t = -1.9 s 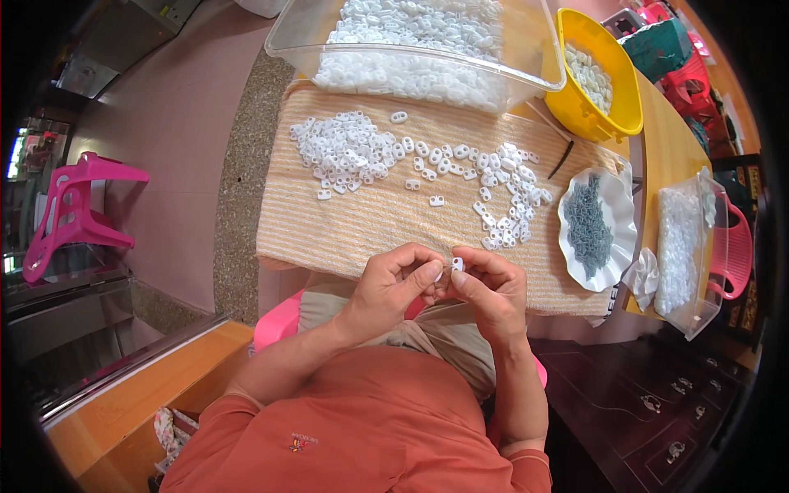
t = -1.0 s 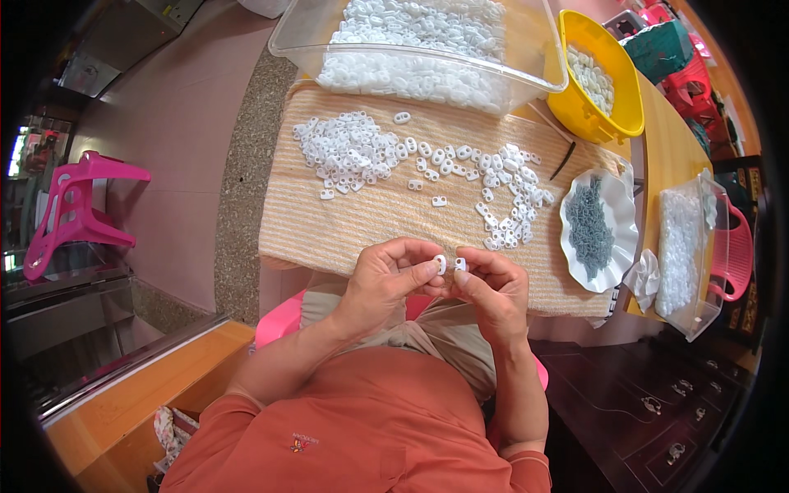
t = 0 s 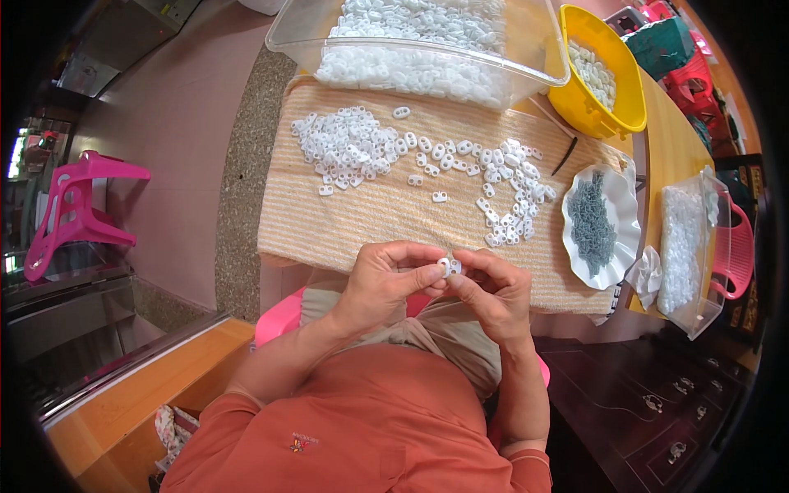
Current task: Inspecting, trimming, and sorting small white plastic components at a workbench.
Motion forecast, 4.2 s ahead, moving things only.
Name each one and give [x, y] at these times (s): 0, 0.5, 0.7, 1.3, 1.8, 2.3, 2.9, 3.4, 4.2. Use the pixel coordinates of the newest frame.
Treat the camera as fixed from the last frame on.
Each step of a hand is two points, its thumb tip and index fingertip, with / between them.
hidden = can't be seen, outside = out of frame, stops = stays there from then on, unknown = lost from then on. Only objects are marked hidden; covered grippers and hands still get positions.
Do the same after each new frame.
white plastic cord-lock insert: [444, 266] [447, 274] [448, 275] [449, 274] [448, 272] [447, 270] [450, 273] [451, 281] [447, 289]
white two-hole plastic cord-lock shell: [455, 266] [457, 273] [458, 275] [459, 274] [457, 270] [458, 268] [458, 270] [461, 277] [455, 288]
left hand: [437, 269]/[445, 256] [441, 276]/[447, 265] [439, 278]/[447, 270] [437, 277]/[449, 265] [441, 275]/[448, 264] [441, 273]/[447, 261] [440, 276]/[448, 267] [435, 276]/[449, 268] [436, 283]/[444, 276]
right hand: [457, 279]/[456, 255] [458, 285]/[456, 262] [456, 288]/[453, 264] [454, 289]/[451, 264] [458, 280]/[455, 263] [457, 276]/[454, 262] [459, 280]/[458, 260] [459, 289]/[456, 262] [443, 301]/[447, 275]

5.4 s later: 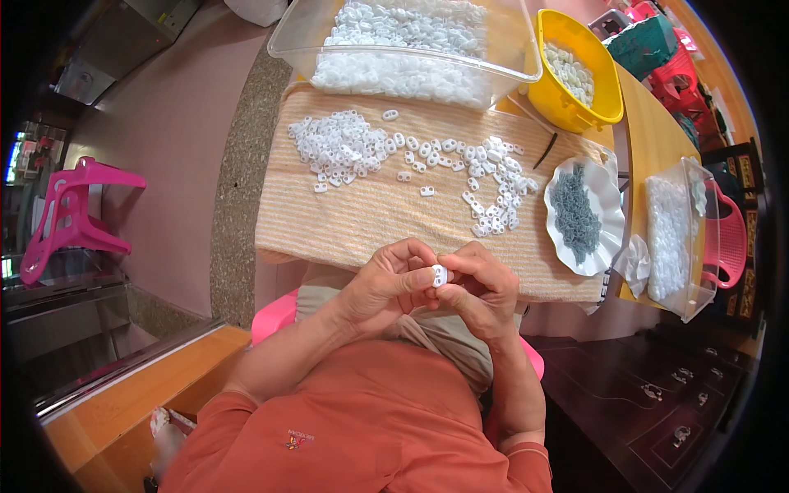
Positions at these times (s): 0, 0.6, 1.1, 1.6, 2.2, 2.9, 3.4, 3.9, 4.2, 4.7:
white plastic cord-lock insert: hidden hidden hidden hidden hidden hidden [439, 262] [446, 264] [446, 265] [448, 276]
left hand: [427, 272]/[431, 263] [430, 271]/[427, 263] [431, 277]/[428, 272] [439, 267]/[438, 266] [445, 275]/[444, 273] [441, 261]/[446, 255] [432, 255]/[438, 258] [436, 266]/[441, 262] [441, 276]/[441, 269] [445, 285]/[443, 266]
right hand: [431, 290]/[434, 262] [430, 294]/[433, 264] [442, 286]/[445, 270] [591, 123]/[594, 110] [475, 210]/[484, 202] [465, 240]/[468, 232] [450, 268]/[449, 257] [527, 260]/[531, 252] [553, 247]/[564, 236] [568, 228]/[573, 218]

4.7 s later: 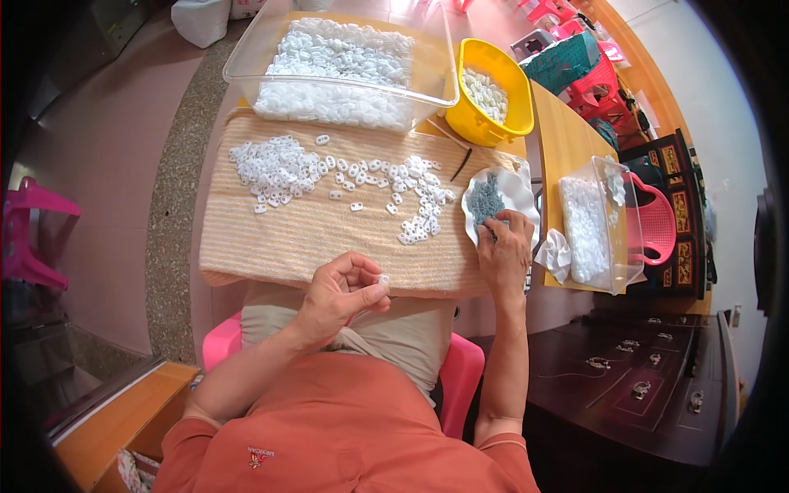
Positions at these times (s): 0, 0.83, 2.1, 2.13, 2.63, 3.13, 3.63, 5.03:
right hand: [488, 230]/[491, 221] [483, 226]/[486, 221] [487, 223]/[488, 219] [487, 223]/[488, 219] [508, 244]/[510, 236] [504, 239]/[507, 236] [510, 241]/[514, 233] [408, 273]/[409, 276]

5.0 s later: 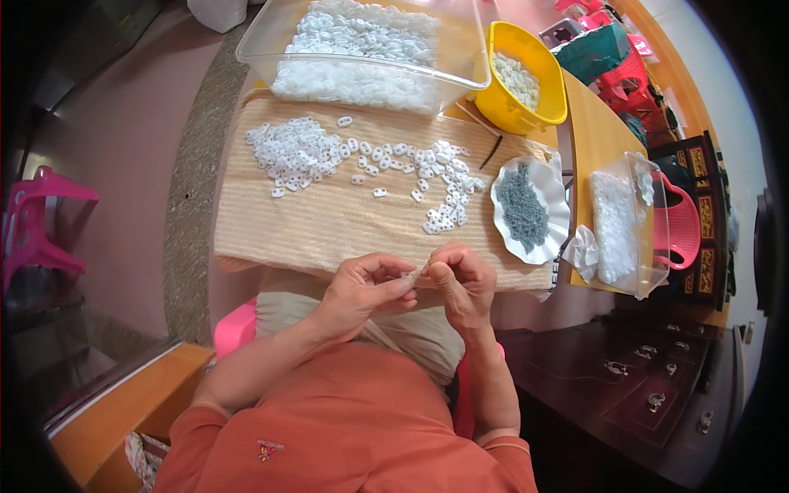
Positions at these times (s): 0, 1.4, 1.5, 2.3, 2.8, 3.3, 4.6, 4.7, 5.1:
white plastic cord-lock insert: [411, 277] [397, 262] [398, 263] [400, 263] [401, 264] stops
small gray metal spring: [423, 270] [405, 264] [404, 265] [408, 260] [409, 262] [409, 261] hidden hidden hidden
left hand: [407, 280]/[412, 270] [393, 265]/[393, 258] [393, 265]/[393, 257] [395, 268]/[403, 253] [397, 269]/[402, 257] [398, 268]/[402, 257] stops
right hand: [431, 264]/[432, 267] [406, 275]/[404, 268] [409, 274]/[403, 277] [415, 265]/[412, 262] [414, 267]/[414, 263] [414, 268]/[413, 263] [411, 269]/[407, 273] stops

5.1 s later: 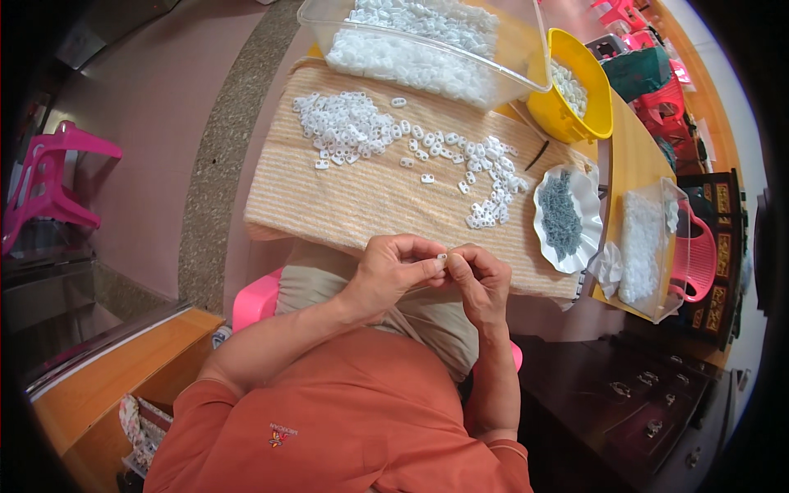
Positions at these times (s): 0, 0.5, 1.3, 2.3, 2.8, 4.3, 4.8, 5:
white plastic cord-lock insert: [441, 259] [441, 252] [440, 254] [440, 250] [432, 234] [422, 223] [426, 230] [429, 233]
white two-hole plastic cord-lock shell: hidden hidden hidden hidden [471, 215] hidden [454, 237] [454, 237]
left hand: [440, 262]/[445, 253] [438, 255]/[442, 247] [437, 258]/[443, 248] [437, 257]/[440, 246] [428, 239]/[432, 228] [417, 228]/[421, 218] [421, 234]/[425, 224] [424, 237]/[427, 226]
right hand: [453, 258]/[445, 260] [456, 265]/[453, 252] [450, 260]/[446, 257] [499, 161]/[500, 155] [475, 208]/[478, 198] [461, 244]/[456, 228] [452, 248]/[450, 229] [450, 248]/[451, 225]

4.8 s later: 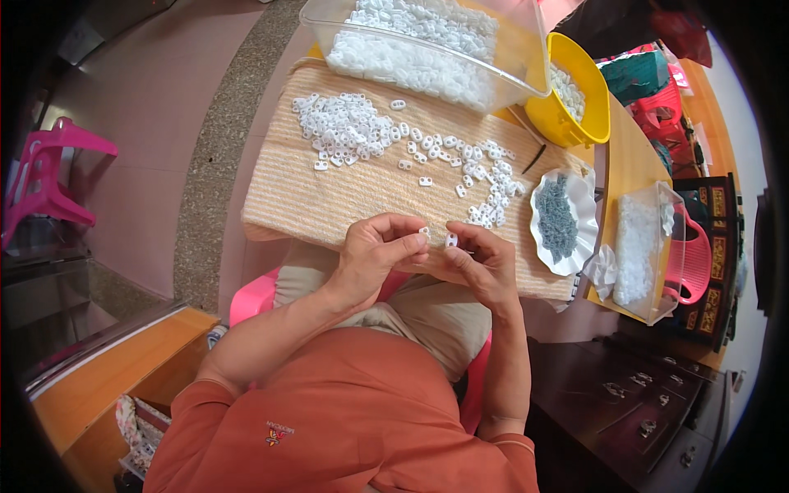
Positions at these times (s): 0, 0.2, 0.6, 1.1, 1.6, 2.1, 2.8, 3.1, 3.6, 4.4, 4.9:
white plastic cord-lock insert: [424, 233] [427, 237] [425, 237] [426, 239] [429, 243] [431, 246] [435, 248] [437, 249] [438, 255] [438, 279] [436, 274]
white two-hole plastic cord-lock shell: [451, 240] [451, 239] [456, 239] [453, 238] [451, 242] [447, 245] [443, 248] [445, 251] [445, 257] [445, 279] [442, 275]
left hand: [419, 238]/[423, 227] [421, 240]/[425, 229] [421, 240]/[424, 230] [422, 242]/[426, 231] [425, 246]/[428, 235] [426, 250]/[430, 239] [430, 249]/[432, 241] [430, 251]/[431, 244] [430, 253]/[434, 247] [432, 276]/[440, 266] [431, 277]/[433, 265]
right hand: [449, 251]/[447, 232] [447, 251]/[448, 228] [454, 246]/[453, 229] [451, 248]/[452, 228] [448, 255]/[448, 231] [444, 258]/[443, 233] [442, 263]/[440, 237] [442, 266]/[439, 239] [439, 270]/[443, 243] [433, 296]/[440, 266] [433, 289]/[434, 265]

